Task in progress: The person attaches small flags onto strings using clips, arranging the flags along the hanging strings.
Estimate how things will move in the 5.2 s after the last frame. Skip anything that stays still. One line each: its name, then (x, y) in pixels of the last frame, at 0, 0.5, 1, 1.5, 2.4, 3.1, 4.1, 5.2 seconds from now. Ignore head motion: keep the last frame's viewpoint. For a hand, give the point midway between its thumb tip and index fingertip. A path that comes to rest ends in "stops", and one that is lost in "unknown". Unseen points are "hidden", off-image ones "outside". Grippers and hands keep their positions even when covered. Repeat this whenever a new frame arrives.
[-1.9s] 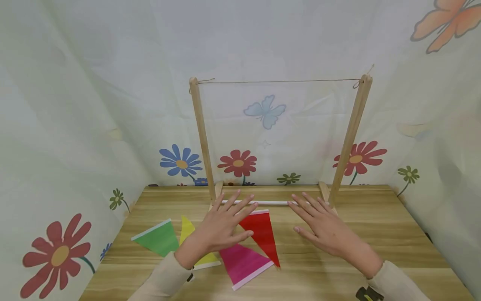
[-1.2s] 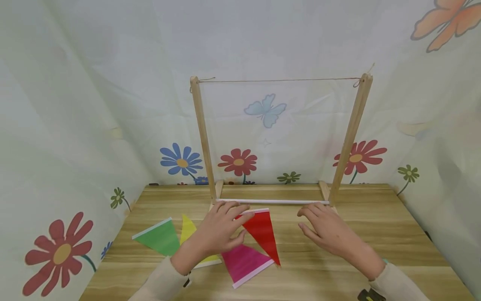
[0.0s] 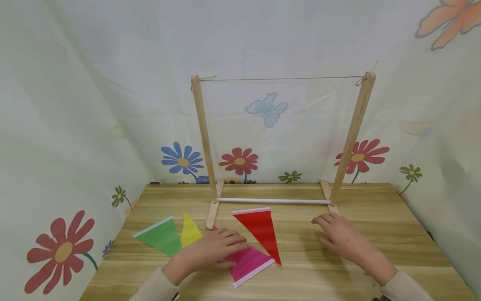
pink triangular flag: (246, 263) (246, 263) (248, 261) (249, 255) (248, 242) (250, 247) (257, 238) (258, 232)
red clothespin: hidden hidden hidden hidden hidden hidden (329, 228) (317, 223)
left hand: (239, 254) (239, 263) (241, 263) (243, 262) (243, 253) (246, 242) (246, 229) (248, 218)
right hand: (308, 225) (314, 227) (317, 229) (322, 238) (324, 236) (323, 234) (319, 226) (312, 220)

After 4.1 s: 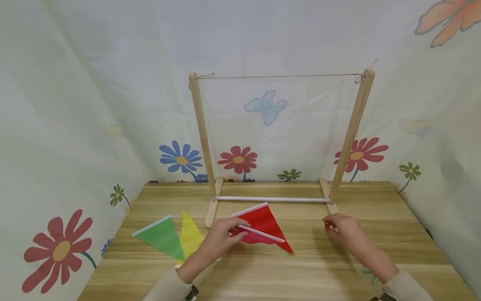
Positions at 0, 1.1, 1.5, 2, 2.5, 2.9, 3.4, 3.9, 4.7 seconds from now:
pink triangular flag: (256, 237) (257, 230) (256, 217) (260, 210) (262, 206) (260, 197) (264, 195) (278, 198) (278, 179)
red clothespin: (328, 226) (316, 221) (315, 219) (310, 213) (303, 213) (303, 206) (300, 193) (296, 183) (305, 166)
left hand: (245, 228) (247, 216) (243, 212) (245, 199) (246, 195) (244, 187) (249, 185) (267, 188) (268, 175)
right hand: (318, 225) (311, 218) (308, 218) (302, 213) (296, 211) (294, 205) (291, 189) (290, 176) (302, 166)

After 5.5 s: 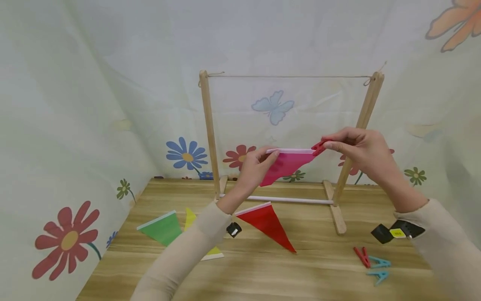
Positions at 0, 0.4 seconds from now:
pink triangular flag: (285, 163) (288, 152)
red clothespin: (320, 147) (329, 133)
left hand: (275, 152) (279, 141)
right hand: (319, 145) (327, 133)

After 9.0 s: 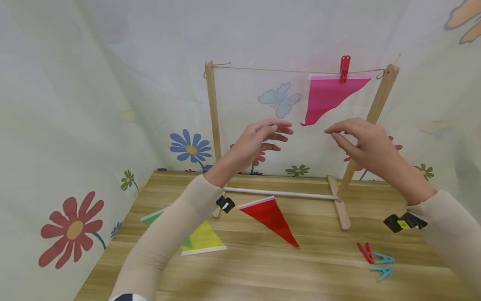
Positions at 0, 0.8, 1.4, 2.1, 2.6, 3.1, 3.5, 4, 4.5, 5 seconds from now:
red triangular flag: (271, 217) (271, 217) (271, 217) (271, 217) (273, 217) (273, 216) (274, 216) (273, 224) (265, 236) (263, 236)
red clothespin: (366, 253) (366, 253) (366, 253) (366, 253) (366, 253) (366, 253) (366, 253) (361, 246) (358, 245) (358, 244)
left hand: (279, 127) (263, 165) (257, 186) (253, 205) (249, 206) (249, 204) (250, 207) (252, 212) stops
right hand: (322, 138) (297, 180) (286, 210) (291, 224) (313, 225) (345, 231) (353, 238) (351, 243) (348, 242) (347, 244)

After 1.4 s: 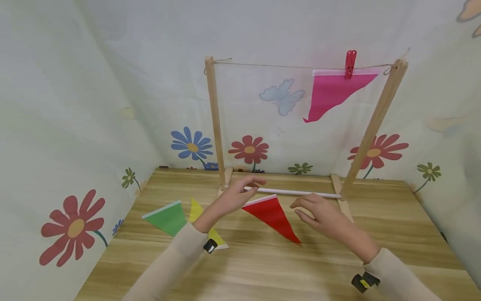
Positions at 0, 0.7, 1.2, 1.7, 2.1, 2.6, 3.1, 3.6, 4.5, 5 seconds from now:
red triangular flag: (272, 215) (272, 215) (275, 216) (275, 215) (276, 215) (275, 223) (266, 235) stops
red clothespin: (370, 251) (370, 251) (370, 251) (370, 251) (370, 251) (365, 247) (362, 246) (362, 245) (362, 244) (363, 235)
left hand: (258, 185) (255, 204) (251, 204) (250, 202) (251, 205) (254, 210) (254, 208) (254, 210) stops
right hand: (288, 210) (293, 224) (316, 224) (348, 231) (356, 237) (354, 243) (351, 242) (349, 243) (349, 238) (351, 230)

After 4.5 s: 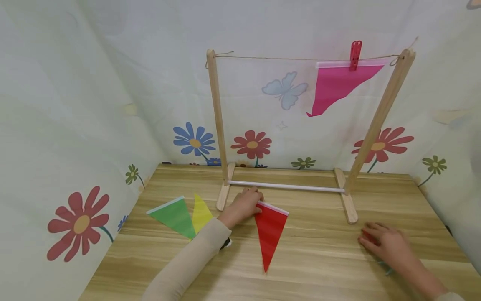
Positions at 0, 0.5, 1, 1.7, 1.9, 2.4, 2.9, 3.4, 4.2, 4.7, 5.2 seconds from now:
red triangular flag: (270, 229) (269, 229) (280, 219) (281, 211) (282, 209) (283, 203) (268, 205) (270, 198) (271, 187) (272, 180) (280, 165)
red clothespin: (367, 237) (367, 228) (366, 227) (365, 225) (364, 218) (354, 206) (345, 203) (341, 198) (337, 188) (337, 180) (336, 160)
left hand: (257, 205) (257, 207) (257, 203) (258, 195) (259, 193) (262, 188) (261, 180) (260, 175) (260, 165) (261, 158) (268, 143)
right hand: (353, 232) (355, 224) (354, 221) (354, 216) (353, 209) (345, 197) (338, 193) (335, 191) (332, 182) (332, 174) (331, 157)

